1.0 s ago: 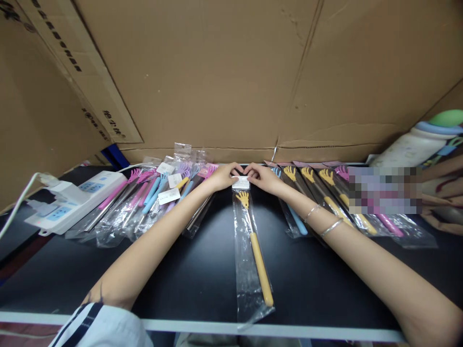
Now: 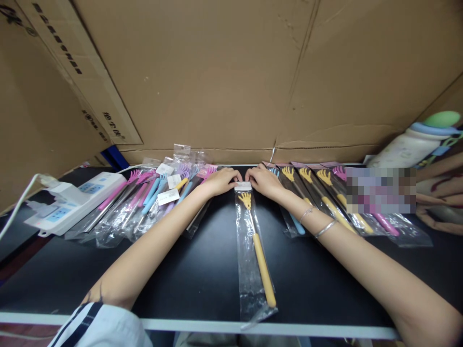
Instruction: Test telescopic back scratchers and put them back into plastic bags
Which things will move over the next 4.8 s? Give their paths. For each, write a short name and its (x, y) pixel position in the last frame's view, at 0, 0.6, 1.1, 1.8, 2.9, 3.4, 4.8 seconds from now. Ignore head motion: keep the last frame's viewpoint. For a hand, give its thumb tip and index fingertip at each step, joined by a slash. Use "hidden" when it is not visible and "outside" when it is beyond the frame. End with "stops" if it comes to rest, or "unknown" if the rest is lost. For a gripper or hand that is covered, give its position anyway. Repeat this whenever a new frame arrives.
left hand: (235, 184)/(240, 182) (233, 180)/(240, 181) (232, 180)/(239, 180) (233, 177)/(243, 177) (250, 311)/(249, 309) (250, 311)/(258, 293) (286, 308)/(295, 288)
right hand: (252, 179)/(247, 182) (253, 179)/(248, 180) (254, 179)/(248, 180) (254, 175)/(249, 177) (271, 307)/(268, 320) (270, 304)/(262, 295) (290, 324)/(292, 303)

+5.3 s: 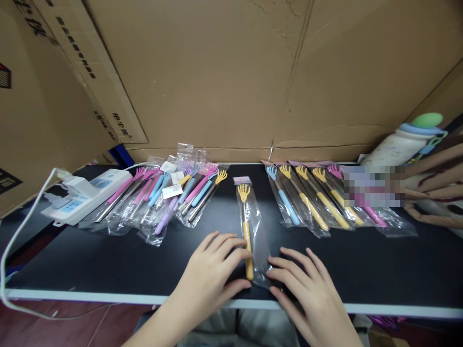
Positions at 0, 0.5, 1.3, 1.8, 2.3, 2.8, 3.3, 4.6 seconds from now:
yellow back scratcher in labeled plastic bag: (250, 229) (248, 226) (253, 221) (246, 219) (244, 217) (243, 216) (247, 215) (249, 218)
left hand: (250, 279)/(251, 258) (253, 276)/(249, 255) (248, 262)/(246, 259) (242, 262)/(244, 258) (236, 263)/(246, 251) (226, 270)/(245, 253) (236, 246)/(246, 243) (236, 225)/(242, 223)
right hand: (276, 283)/(269, 276) (271, 269)/(263, 270) (273, 268)/(262, 272) (268, 264)/(258, 266) (270, 268)/(258, 258) (270, 269)/(255, 256) (271, 245)/(262, 245) (262, 223)/(256, 221)

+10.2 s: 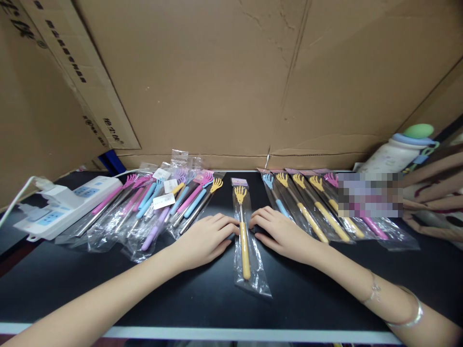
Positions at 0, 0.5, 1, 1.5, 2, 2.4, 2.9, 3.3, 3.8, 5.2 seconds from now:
yellow back scratcher in labeled plastic bag: (245, 231) (246, 232) (246, 229) (254, 203) stops
metal back scratcher with yellow claw: (201, 204) (201, 204) (201, 204) (201, 204) (201, 204) (201, 204) (204, 201) (202, 202) (202, 200) (224, 227)
empty clear plastic bag: hidden hidden hidden hidden hidden hidden (194, 212) (193, 212) (193, 213) (233, 229)
left hand: (231, 240)/(239, 236) (231, 240)/(239, 236) (229, 240)/(237, 235) (229, 238)/(235, 235) (210, 212)/(211, 208) (206, 212)/(203, 204) (198, 207)/(206, 207) (201, 208)/(201, 209) (194, 207)/(200, 207) (227, 233)/(231, 231)
right hand: (257, 232)/(251, 230) (251, 251)/(245, 241) (248, 278)/(242, 261) (257, 235)/(250, 229) (259, 234)/(254, 228) (254, 236)/(253, 232) (254, 242)/(245, 234) (256, 242)/(248, 241) (258, 238)/(246, 241) (256, 239)/(242, 231)

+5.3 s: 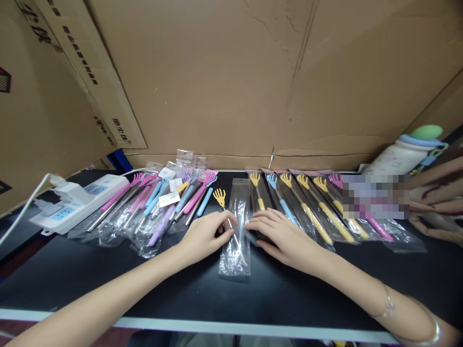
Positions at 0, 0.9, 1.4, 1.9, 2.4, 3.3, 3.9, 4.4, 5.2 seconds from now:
empty clear plastic bag: (237, 227) (233, 209) (231, 203) (230, 204) (232, 207) (220, 210) (223, 212) (229, 213) (230, 216)
left hand: (232, 231)/(236, 228) (221, 218)/(226, 220) (226, 215)/(228, 218) (239, 234)/(241, 227) (239, 234)/(238, 232) (240, 230)/(233, 223) (236, 225)/(232, 221) (234, 224)/(232, 217) (236, 230)/(237, 218)
right hand: (260, 240)/(245, 230) (253, 267)/(241, 248) (255, 237)/(255, 228) (254, 239)/(253, 229) (254, 242)/(252, 231) (259, 257)/(246, 230) (256, 243)/(245, 232) (259, 228)/(253, 215) (260, 223)/(255, 219)

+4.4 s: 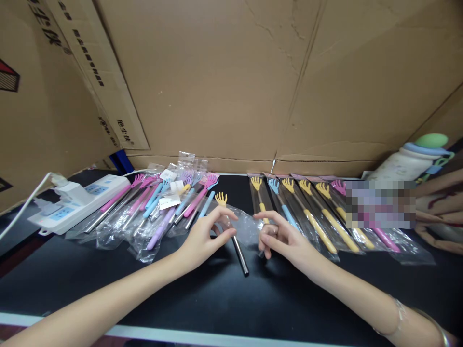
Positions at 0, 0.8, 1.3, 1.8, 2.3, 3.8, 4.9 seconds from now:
metal back scratcher with yellow claw: (234, 236) (234, 236) (234, 236) (234, 236) (234, 236) (234, 236) (242, 221)
empty clear plastic bag: (230, 218) (231, 221) (230, 228) (230, 232) (229, 232) (226, 226) (223, 241)
left hand: (235, 230)/(233, 222) (237, 236)/(238, 223) (239, 248)/(249, 237) (243, 256)/(245, 226) (241, 247)/(242, 224) (234, 232)/(237, 220) (220, 253)/(233, 265)
right hand: (261, 235)/(254, 220) (262, 229)/(257, 224) (261, 235)/(256, 232) (259, 244)/(253, 236) (258, 246)/(245, 237) (263, 244)/(249, 234) (253, 254)/(248, 251)

